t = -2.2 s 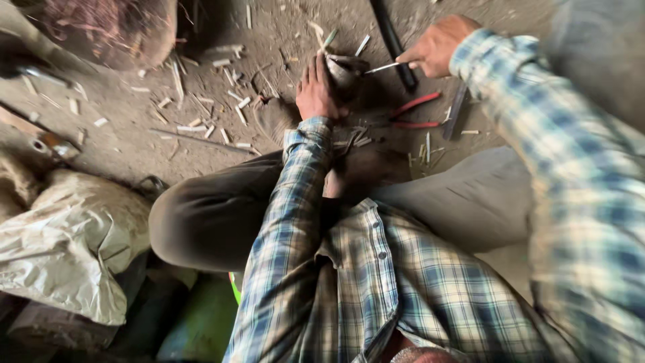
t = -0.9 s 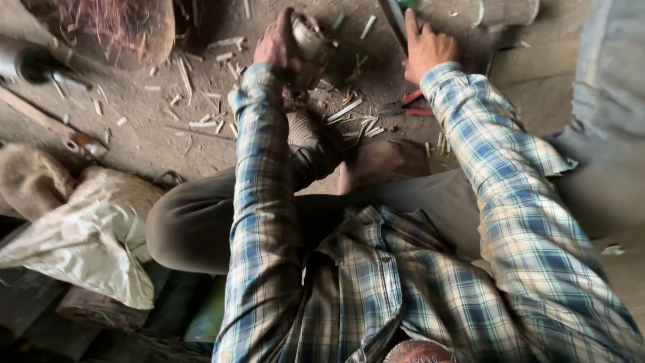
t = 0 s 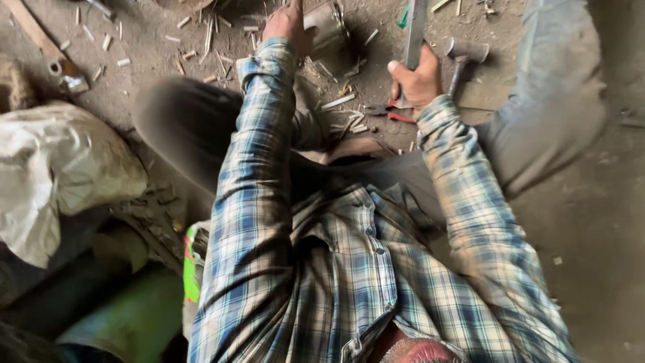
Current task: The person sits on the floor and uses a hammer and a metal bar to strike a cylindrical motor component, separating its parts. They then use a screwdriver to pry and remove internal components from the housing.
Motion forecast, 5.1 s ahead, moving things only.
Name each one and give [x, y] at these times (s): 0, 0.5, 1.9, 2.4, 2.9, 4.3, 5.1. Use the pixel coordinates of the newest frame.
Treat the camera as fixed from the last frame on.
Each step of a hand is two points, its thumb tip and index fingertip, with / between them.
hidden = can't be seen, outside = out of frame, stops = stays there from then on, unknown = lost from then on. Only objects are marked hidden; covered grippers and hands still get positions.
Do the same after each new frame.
cylindrical metal motor component: [324, 27] hidden [350, 26] stops
long flat metal bar: [413, 45] [394, 45] [359, 44] [357, 45] [357, 45] [367, 61] [370, 63]
hammer with cylindrical head: [462, 65] [462, 65] [464, 72] [455, 72] outside [363, 24] [396, 31]
left hand: [314, 31]/[297, 5] [381, 11]/[364, 3] [380, 58]/[374, 67] [383, 65]/[379, 67] [384, 67]/[379, 66] [386, 91]/[365, 88] [382, 96]/[368, 91]
right hand: [392, 64]/[400, 38] [383, 71]/[384, 51] [449, 82]/[470, 76] [437, 77]/[450, 76] outside [392, 47]/[395, 31] [399, 44]/[402, 21]

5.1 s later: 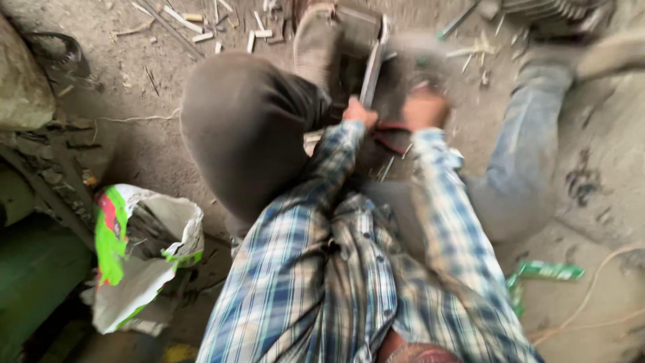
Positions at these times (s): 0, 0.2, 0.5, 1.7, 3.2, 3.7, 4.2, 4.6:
cylindrical metal motor component: [358, 30] [358, 30] [358, 30] [358, 30] hidden hidden [378, 33] [382, 36]
long flat metal bar: [370, 79] [361, 87] [368, 87] [448, 84] [442, 81] [415, 71] [398, 87] [403, 88]
hammer with cylindrical head: [421, 69] [410, 76] [572, 105] [523, 114] [440, 124] stops
left hand: [369, 114]/[356, 103] [367, 109]/[353, 101] [365, 116]/[354, 106] [436, 118]/[427, 90] unknown
right hand: [414, 80]/[425, 61] [407, 104]/[418, 89] [512, 74]/[531, 63] [488, 105]/[513, 99] [434, 84]/[440, 84] [406, 95]/[422, 80] [391, 96]/[408, 82] [397, 104]/[397, 95]

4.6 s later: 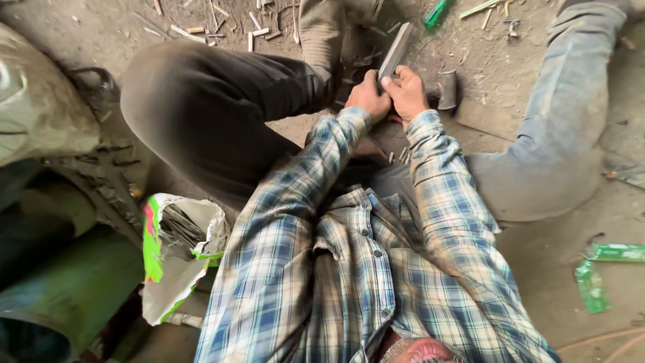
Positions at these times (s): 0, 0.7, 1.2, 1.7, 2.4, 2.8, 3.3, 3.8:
long flat metal bar: [392, 61] [378, 50] [370, 51] [371, 49] [376, 47] [373, 52] [366, 64] [369, 59]
hammer with cylindrical head: [440, 93] [429, 92] [430, 95] [429, 96] [451, 64] [569, 95] [466, 34] [443, 39]
left hand: [386, 91]/[375, 78] [378, 79]/[365, 58] [371, 77]/[358, 59] [371, 74]/[356, 55] [373, 82]/[362, 69] [370, 85]/[360, 73] [366, 91]/[356, 85] [377, 91]/[368, 89]
right hand: [386, 80]/[388, 69] [420, 93]/[436, 89] [415, 102]/[429, 106] [414, 94]/[420, 100] [429, 85]/[441, 77] [441, 28]/[458, 10] [434, 60]/[446, 46] [422, 75]/[431, 65]

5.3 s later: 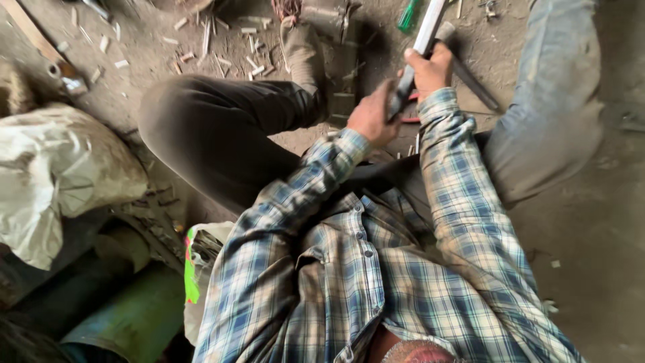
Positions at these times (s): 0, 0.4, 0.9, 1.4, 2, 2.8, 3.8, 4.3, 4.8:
long flat metal bar: [417, 52] [368, 60] [374, 56] [376, 58] [368, 58] [360, 51] [361, 69] [356, 79] [369, 71]
hammer with cylindrical head: [460, 67] [460, 67] [445, 57] [452, 57] [462, 60] outside [404, 11] outside outside
left hand: [399, 113]/[390, 75] [377, 103]/[361, 73] [387, 90]/[380, 73] [392, 87]/[385, 73] [382, 75]/[383, 66] [372, 66]/[374, 64] [367, 76]/[370, 74] [357, 88]/[357, 82] [373, 91]/[364, 71]
right hand: [407, 53]/[413, 51] [383, 74]/[390, 55] [431, 68]/[442, 55] [441, 67]/[454, 58] [456, 87]/[478, 70] outside [408, 38]/[417, 17] outside [454, 32]/outside

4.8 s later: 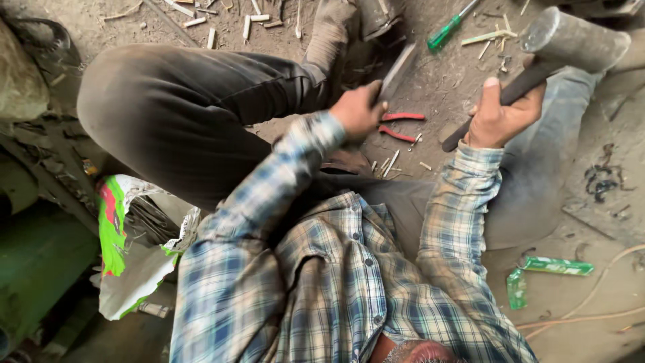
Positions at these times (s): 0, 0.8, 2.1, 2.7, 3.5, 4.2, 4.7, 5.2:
long flat metal bar: [391, 79] [382, 69] [375, 50] [373, 59] [363, 51] [369, 56] stops
hammer with cylindrical head: [544, 66] [512, 56] [618, 80] [478, 70] [476, 70] [435, 70] [433, 101] [449, 110]
left hand: [389, 102]/[384, 75] [381, 85]/[377, 76] [365, 67]/[354, 78] [359, 78]/[348, 74] [330, 62]/[324, 58] [343, 58]/[335, 58] [346, 74]/[340, 74] [351, 91]/[346, 80]
right hand: [493, 81]/[527, 59] [474, 77]/[501, 55] [590, 76]/[619, 69] [440, 88]/[455, 84] [443, 90]/[457, 85] [409, 91]/[427, 85] [417, 87]/[441, 71] [392, 84]/[401, 73]

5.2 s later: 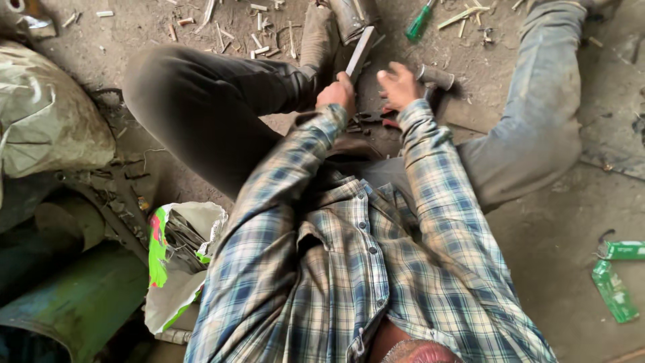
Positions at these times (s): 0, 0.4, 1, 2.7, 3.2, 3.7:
cylindrical metal motor component: [354, 17] [354, 17] outside [364, 40] [367, 40] [370, 40]
long flat metal bar: [357, 57] [381, 20] [510, 125] [397, 86] [392, 87] [391, 82]
left hand: [348, 89]/[342, 81] [391, 44]/[379, 20] [370, 19]/outside [361, 62]/[353, 27] unknown
right hand: [383, 75]/[393, 66] [416, 45]/[414, 32] [470, 126]/[487, 100] [389, 101]/[404, 72] [386, 100]/[404, 70] [381, 101]/[404, 80]

